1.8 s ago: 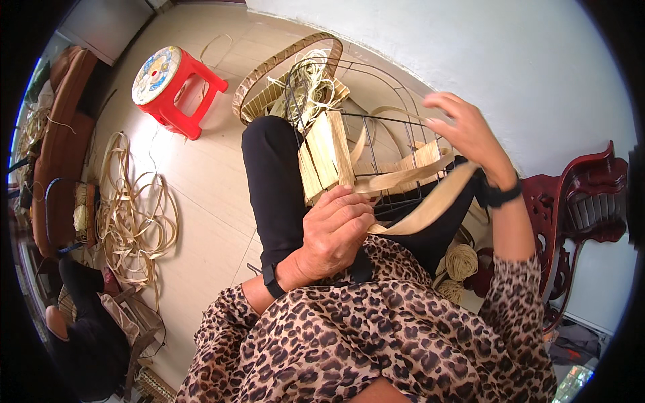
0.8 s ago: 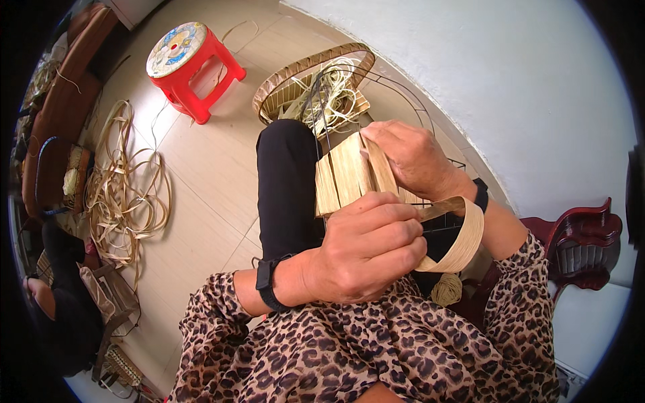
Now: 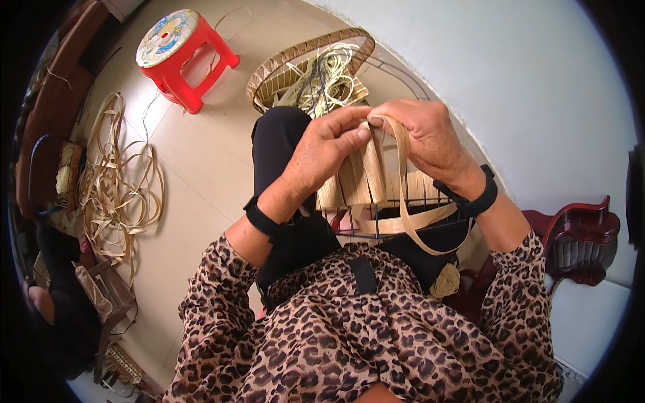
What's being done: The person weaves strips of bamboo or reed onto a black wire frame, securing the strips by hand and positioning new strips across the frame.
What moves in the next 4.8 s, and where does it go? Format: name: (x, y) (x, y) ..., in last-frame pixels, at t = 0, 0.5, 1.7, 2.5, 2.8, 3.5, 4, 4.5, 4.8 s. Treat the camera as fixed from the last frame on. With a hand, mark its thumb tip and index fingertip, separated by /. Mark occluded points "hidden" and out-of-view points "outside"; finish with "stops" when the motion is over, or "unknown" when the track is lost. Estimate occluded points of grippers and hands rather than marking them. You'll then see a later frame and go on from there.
black wire basket frame, partly woven: (388, 176) (390, 163) (380, 165) (378, 168) (380, 169) (388, 171) (380, 168) (381, 173) (387, 177)
long flat reed strip: (405, 201) (403, 254) (352, 218) (356, 215) (354, 217) (350, 221) (358, 284) (369, 272) (383, 280)
left hand: (377, 122)/(383, 105) (367, 98)/(378, 101) (338, 75)/(355, 94) (347, 89)/(357, 101) (346, 87)/(354, 97) (344, 191)/(375, 133) (356, 204)/(360, 191) (381, 228)/(384, 213) (393, 243)/(403, 220)
right hand: (379, 116)/(380, 108) (384, 199)/(381, 192) (365, 294)/(358, 283) (368, 293)/(362, 281) (364, 292)/(359, 282) (363, 287)/(358, 277) (394, 217)/(381, 201) (364, 112)/(352, 112) (368, 109)/(364, 118)

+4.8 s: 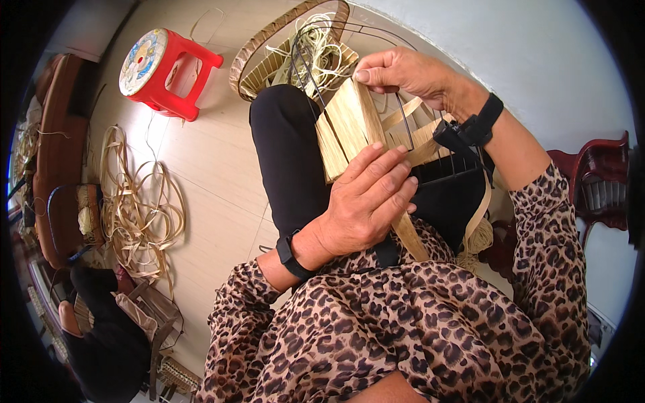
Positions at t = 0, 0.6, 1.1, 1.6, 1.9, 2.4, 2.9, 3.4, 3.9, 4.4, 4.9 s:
black wire basket frame, partly woven: (393, 131) (391, 125) (383, 122) (397, 120) (389, 122) (383, 122) stops
long flat reed strip: (408, 237) (397, 235) (381, 234) (478, 209) (472, 218) (473, 209) (417, 167) (470, 204) (404, 157) (407, 70) (417, 130)
left hand: (413, 197)/(418, 172) (406, 197)/(400, 177) (394, 192)/(390, 176) (370, 190)/(363, 174) (369, 195)/(359, 176) (370, 188)/(361, 173) (375, 177)/(371, 166) (374, 174)/(369, 162) (372, 173)/(370, 161) (382, 177)/(382, 163) (389, 180)/(389, 168)
right hand: (357, 68)/(357, 78) (359, 70)/(348, 71) (412, 132)/(405, 106) (583, 282)/(583, 271) (596, 307)/(593, 302) (598, 279)/(591, 278) (433, 165)/(437, 144) (547, 240)/(552, 237) (434, 164)/(440, 138) (472, 37)/(476, 9) (443, 139)/(441, 136)

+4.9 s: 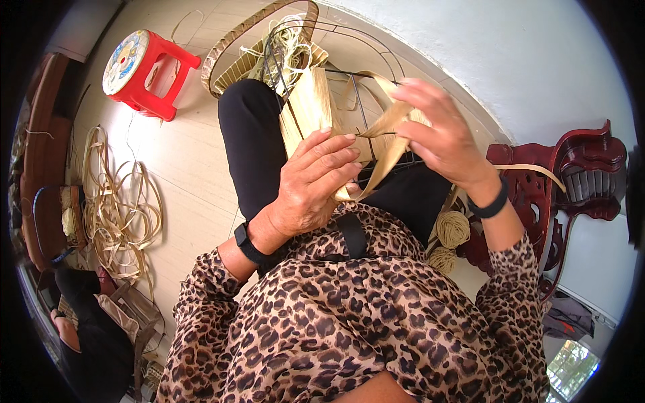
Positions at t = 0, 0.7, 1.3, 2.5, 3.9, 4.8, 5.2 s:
black wire basket frame, partly woven: (355, 116) (355, 118) (352, 117) (353, 125) (360, 119) (365, 130) (372, 125)
long flat reed strip: (388, 121) (407, 232) (412, 252) (481, 167) (347, 134) (363, 152) (365, 217)
left hand: (361, 171)/(361, 158) (343, 169)/(350, 154) (339, 168)/(339, 154) (329, 185)/(327, 170) (370, 208)/(389, 192) (339, 62)/(348, 63) (336, 125)/(352, 110)
right hand: (415, 130)/(413, 126) (476, 245)/(476, 255) (511, 279)/(512, 283) (508, 237)/(510, 238) (358, 146)/(356, 157) (376, 169)/(381, 189) (360, 183)/(380, 211)

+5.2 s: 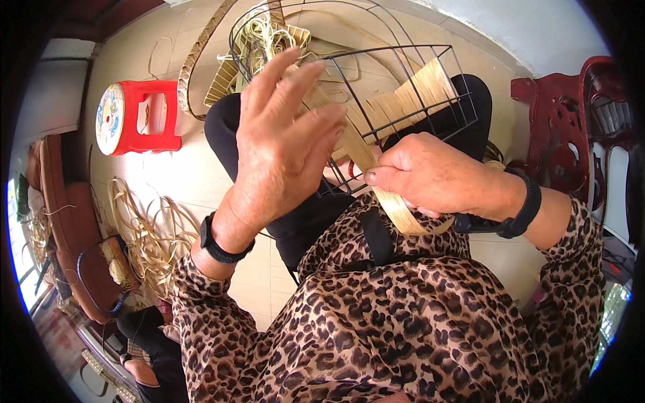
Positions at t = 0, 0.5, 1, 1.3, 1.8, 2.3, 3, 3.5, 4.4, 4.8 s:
black wire basket frame, partly woven: (368, 101) (365, 98) (357, 97) (347, 96) (343, 92) (344, 92) (364, 110) (378, 130) (390, 133) (391, 138)
long flat reed strip: (388, 201) (396, 214) (387, 207) (364, 177) (364, 173) (367, 169) (398, 217) (404, 251) (388, 270) (375, 250)
left hand: (329, 113)/(340, 92) (353, 156)/(345, 130) (329, 138)/(324, 122) (317, 129)/(312, 116) (302, 124)/(298, 112) (300, 126)/(298, 114) (320, 161)/(315, 150) (337, 191)/(336, 160) (314, 216)/(304, 157) (316, 198)/(308, 158)
right hand: (374, 166)/(404, 191) (368, 176)/(403, 191) (365, 171)/(401, 182) (383, 161)/(404, 155) (320, 123)/(308, 102) (339, 115)/(303, 94) (300, 106)/(298, 114) (376, 172)/(341, 186) (330, 82)/(372, 118) (362, 91)/(416, 99)

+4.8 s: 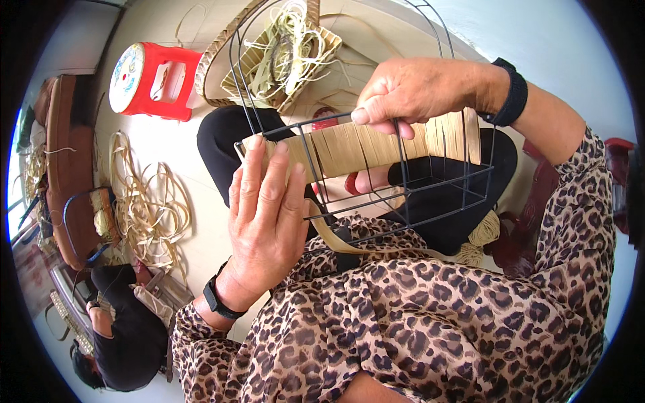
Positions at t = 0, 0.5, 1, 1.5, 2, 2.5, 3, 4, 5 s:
black wire basket frame, partly woven: (373, 156) (383, 145) (388, 167) (399, 176) (406, 180) (410, 181) (416, 181) (403, 186) (401, 179)
long flat reed strip: (341, 245) (354, 232) (352, 241) (366, 249) (389, 244) (383, 224) (391, 221) (354, 90) (351, 70)
left hand: (301, 191)/(301, 157) (316, 181)/(317, 157) (323, 184)/(336, 150) (327, 194)/(311, 155) (359, 237)/(289, 125) (323, 145)/(338, 145) (364, 137)/(370, 145) (341, 132)/(346, 119) (344, 120)/(356, 120)
right hand: (358, 113)/(402, 128) (385, 11)/(375, 24) (370, 143)/(357, 135) (355, 222)/(345, 221) (370, 207)/(342, 208) (353, 154)/(359, 159) (363, 153)/(366, 151) (339, 39)/(343, 60) (331, 29)/(338, 55)

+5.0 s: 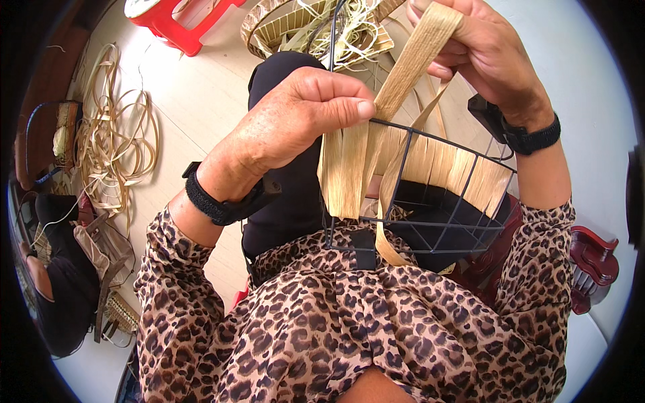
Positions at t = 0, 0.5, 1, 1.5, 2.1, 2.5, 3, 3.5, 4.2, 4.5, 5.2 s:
black wire basket frame, partly woven: (411, 176) (412, 168) (413, 150) (411, 156) (410, 151) (404, 133) (410, 122) (395, 115) (386, 116) (387, 123) (384, 127)
long flat reed strip: (415, 60) (433, 67) (413, 42) (413, 52) (411, 28) (386, 51) (380, 18) (379, 28) (414, 195) (438, 222) (445, 211)
left hand: (382, 101)/(387, 106) (374, 89)/(377, 93) (378, 94)/(385, 95) (374, 92)/(377, 98) (400, 69)/(402, 66) (392, 83)/(396, 90) (375, 71)/(384, 78) (345, 86)/(348, 99) (339, 147)/(346, 142) (339, 156)/(346, 149) (340, 160)/(344, 152)
right hand: (422, 18)/(416, 42) (447, 43)/(437, 68) (415, 8)/(414, 42) (414, 33)/(432, 53) (416, 32)/(436, 16) (381, 21)/(382, 20) unknown

